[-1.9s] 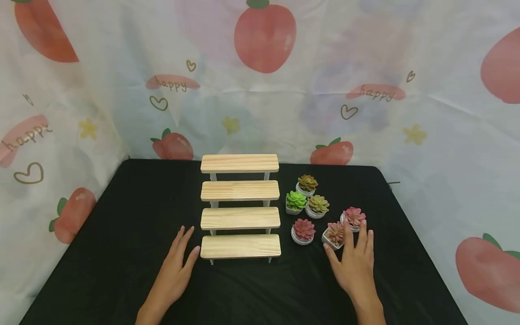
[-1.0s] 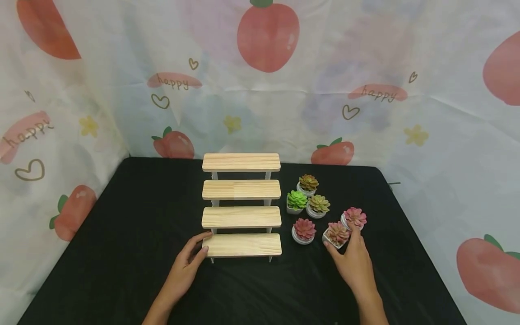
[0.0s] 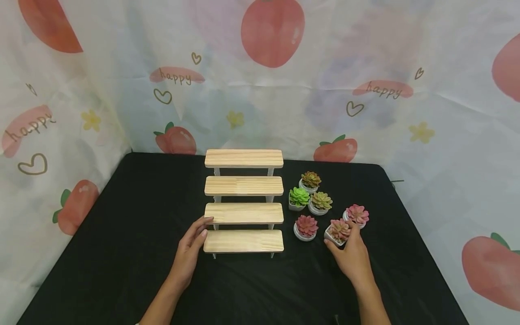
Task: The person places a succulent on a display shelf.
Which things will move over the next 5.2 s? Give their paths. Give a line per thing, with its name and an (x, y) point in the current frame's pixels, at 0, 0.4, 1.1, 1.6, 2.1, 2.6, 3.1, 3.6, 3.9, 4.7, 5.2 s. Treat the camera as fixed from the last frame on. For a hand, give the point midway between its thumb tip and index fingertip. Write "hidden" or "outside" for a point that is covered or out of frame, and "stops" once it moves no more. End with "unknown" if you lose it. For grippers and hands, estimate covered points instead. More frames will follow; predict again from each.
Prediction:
pink-green succulent in square white pot: (338, 232) (338, 232) (338, 232) (339, 232) (341, 225) (335, 219) (320, 209) (305, 198) (296, 192) (279, 181) (265, 176)
left hand: (219, 224) (221, 214) stops
right hand: (346, 231) (347, 233) (349, 234) (349, 235) (349, 228) (344, 221) (330, 211) (317, 199) (308, 193) (290, 182) (277, 177)

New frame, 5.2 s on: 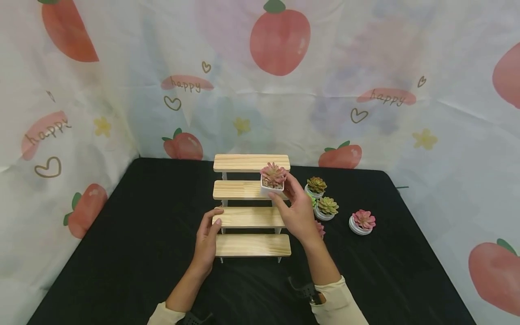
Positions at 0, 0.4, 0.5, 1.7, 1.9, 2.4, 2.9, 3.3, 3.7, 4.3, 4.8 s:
pink-green succulent in square white pot: (273, 179) (263, 174) (263, 173) (239, 153) (235, 151) stops
right hand: (284, 181) (276, 176) (275, 176) (251, 155) (248, 152) (244, 150) (244, 151) (244, 152) (246, 151) (248, 151) (257, 158)

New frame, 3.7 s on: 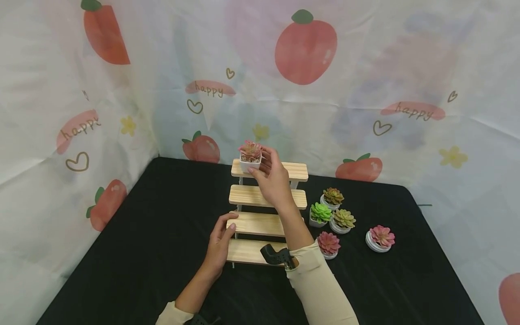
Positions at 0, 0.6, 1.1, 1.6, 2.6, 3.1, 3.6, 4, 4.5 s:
right hand: (265, 157) (266, 157) (274, 165) (290, 177) (329, 209) (339, 231) (333, 241) (336, 245) (334, 245)

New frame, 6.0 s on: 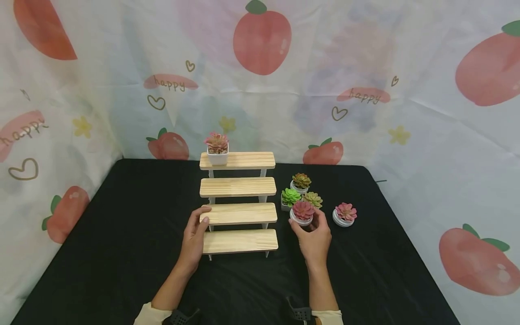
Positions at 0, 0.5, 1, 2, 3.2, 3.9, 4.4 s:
dark red succulent in round white pot: (302, 213) (301, 206) (301, 200) (296, 182) (277, 173) (269, 164) (264, 162)
right hand: (309, 213) (308, 207) (310, 198) (304, 182) (287, 172) (279, 164) (275, 162)

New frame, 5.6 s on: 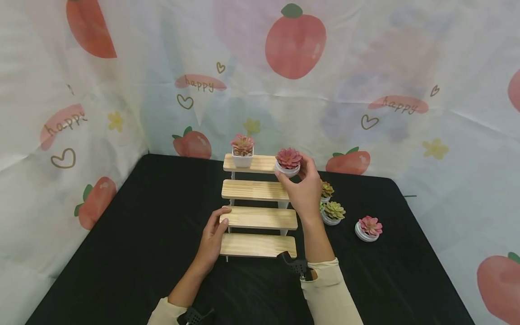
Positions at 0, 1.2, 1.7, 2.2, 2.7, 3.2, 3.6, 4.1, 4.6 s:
right hand: (295, 162) (293, 159) (293, 158) (293, 157) (292, 157) (292, 157) (296, 161) (302, 167) (310, 176)

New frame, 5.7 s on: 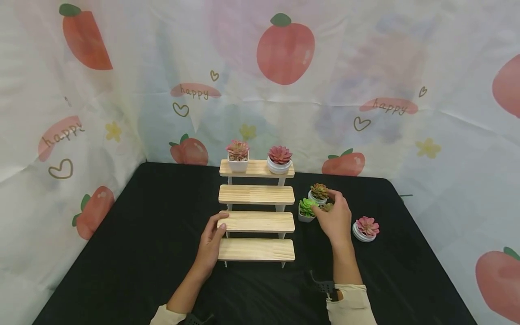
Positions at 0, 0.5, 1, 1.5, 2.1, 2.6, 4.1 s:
right hand: (330, 198) (338, 203) (341, 211) (341, 214) (339, 216) (337, 217) (341, 209)

